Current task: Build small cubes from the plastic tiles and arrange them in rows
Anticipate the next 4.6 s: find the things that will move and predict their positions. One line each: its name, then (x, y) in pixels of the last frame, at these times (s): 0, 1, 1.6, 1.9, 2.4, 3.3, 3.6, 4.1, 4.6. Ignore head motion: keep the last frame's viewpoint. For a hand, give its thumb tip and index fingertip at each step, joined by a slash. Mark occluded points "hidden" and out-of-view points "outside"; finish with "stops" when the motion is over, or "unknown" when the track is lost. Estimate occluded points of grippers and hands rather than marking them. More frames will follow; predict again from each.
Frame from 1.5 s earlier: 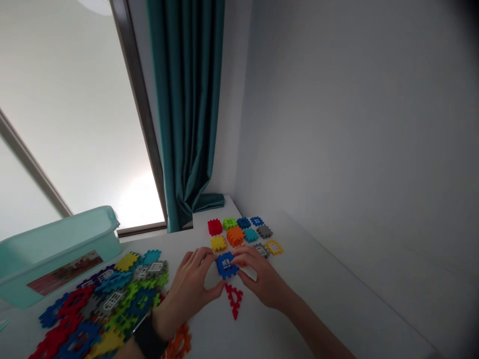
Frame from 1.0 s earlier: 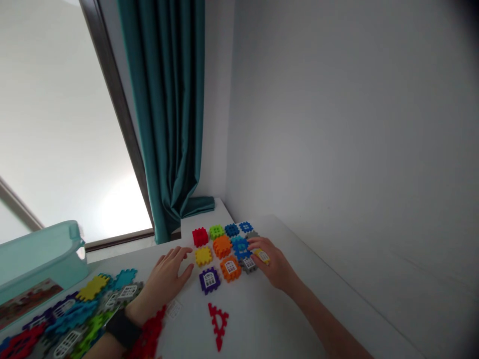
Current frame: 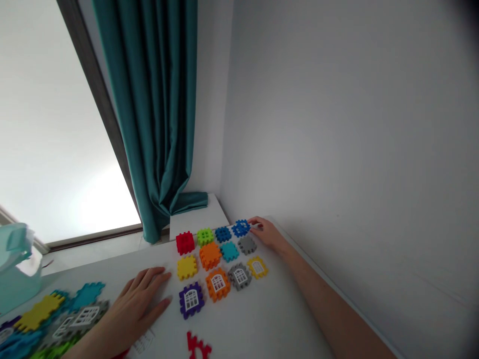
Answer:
left hand: (165, 297)/(171, 278) (166, 297)/(172, 277) (165, 299)/(171, 278) (164, 298)/(170, 276) (160, 298)/(168, 283) outside outside outside outside
right hand: (251, 230)/(246, 225) (248, 233)/(243, 230) (249, 231)/(243, 229) (248, 231)/(243, 229) (216, 270)/(204, 268) outside outside outside outside

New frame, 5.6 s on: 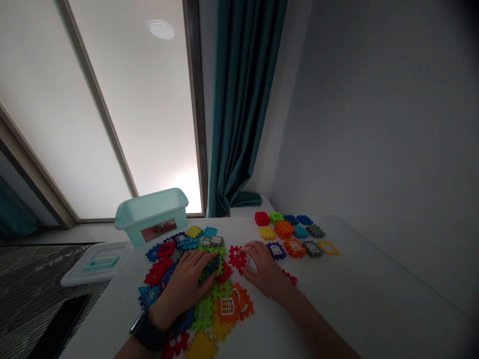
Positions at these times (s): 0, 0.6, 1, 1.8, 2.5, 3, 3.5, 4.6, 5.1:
red square window tile: (237, 257) (225, 270) (223, 267) (223, 269) (226, 269) (224, 266) stops
left hand: (212, 272)/(219, 258) (221, 285)/(219, 258) (220, 280)/(216, 256) (219, 276)/(220, 267) (222, 282)/(219, 259) (219, 280)/(217, 256) (219, 280)/(217, 255) (213, 259)/(212, 267) (217, 274)/(215, 265)
right hand: (246, 269)/(238, 255) (233, 282)/(226, 267) (233, 280)/(229, 267) (234, 277)/(232, 280) (236, 265)/(235, 261) (235, 275)/(230, 272) (235, 275)/(230, 274) (235, 266)/(238, 275) (237, 269)/(232, 273)

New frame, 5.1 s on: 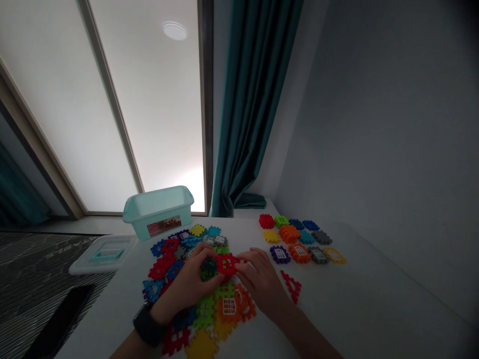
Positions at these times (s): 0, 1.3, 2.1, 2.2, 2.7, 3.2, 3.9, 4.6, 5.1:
red square window tile: (227, 264) (240, 244) (265, 217) stops
left hand: (221, 273)/(219, 263) (232, 254)/(234, 240) (263, 221)/(261, 216) (265, 220)/(262, 215) (266, 220)/(263, 216) (266, 221)/(264, 216) (266, 222)/(263, 216) (260, 221)/(260, 219) (244, 238)/(245, 239)
right hand: (241, 270)/(236, 273) (272, 246)/(265, 239) (303, 245)/(295, 238) (302, 246)/(295, 239) (299, 248)/(291, 239) (299, 249)/(291, 239) (297, 249)/(289, 241) (290, 252)/(282, 247) (274, 260)/(266, 262)

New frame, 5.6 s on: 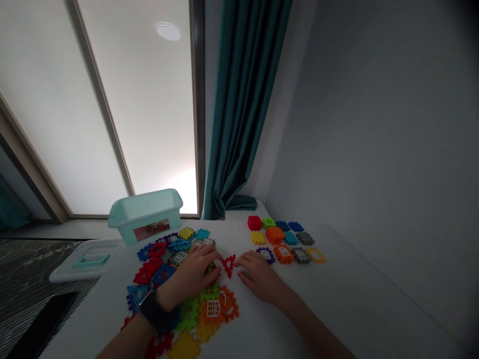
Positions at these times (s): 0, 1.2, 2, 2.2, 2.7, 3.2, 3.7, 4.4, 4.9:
left hand: (217, 269)/(223, 264) (212, 274)/(216, 274) (215, 268)/(216, 271) (213, 269)/(217, 269) (212, 267)/(216, 266) (214, 269)/(216, 261) (219, 289)/(219, 248) stops
right hand: (243, 273)/(236, 272) (230, 278)/(229, 253) (224, 280)/(222, 260) (232, 270)/(227, 259) (232, 267)/(231, 269) (233, 268)/(228, 269) (235, 264)/(236, 270) (236, 267)/(231, 265) (234, 268)/(229, 267)

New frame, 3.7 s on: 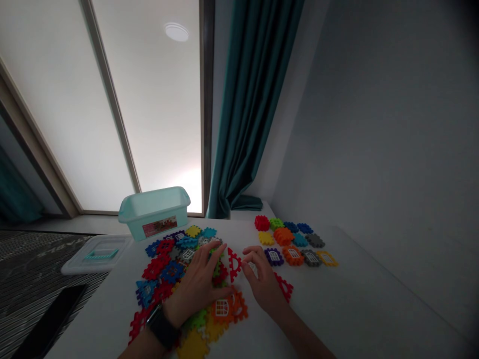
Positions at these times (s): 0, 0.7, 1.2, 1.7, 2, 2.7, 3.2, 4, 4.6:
right hand: (244, 263)/(245, 270) (245, 267)/(240, 265) (243, 268)/(238, 266) (242, 268)/(237, 267) (244, 261)/(242, 265) (239, 261)/(241, 272) (245, 263)/(241, 261) (241, 269)/(243, 274) (242, 274)/(239, 270)

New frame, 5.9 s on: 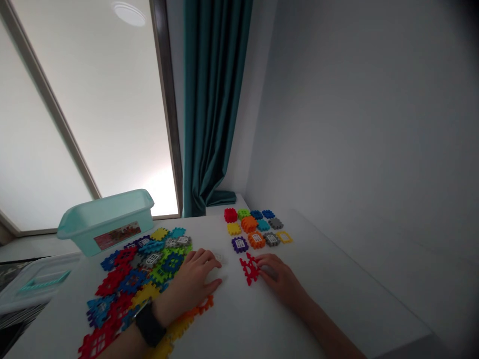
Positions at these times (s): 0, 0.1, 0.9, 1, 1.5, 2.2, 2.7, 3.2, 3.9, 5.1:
left hand: (219, 281)/(222, 273) (227, 280)/(229, 270) (250, 285)/(250, 256) (250, 290)/(252, 255) (251, 291)/(248, 261) (249, 285)/(243, 261) (247, 285)/(240, 267) (247, 286)/(241, 271) (247, 286)/(241, 273) (190, 271)/(194, 268)
right hand: (260, 270)/(258, 270) (260, 270)/(257, 269) (261, 266)/(257, 269) (259, 266)/(256, 269) (258, 270)/(252, 266) (257, 272)/(251, 272) (255, 273)/(249, 272) (254, 274)/(249, 274) (254, 274)/(250, 274) (218, 274)/(211, 276)

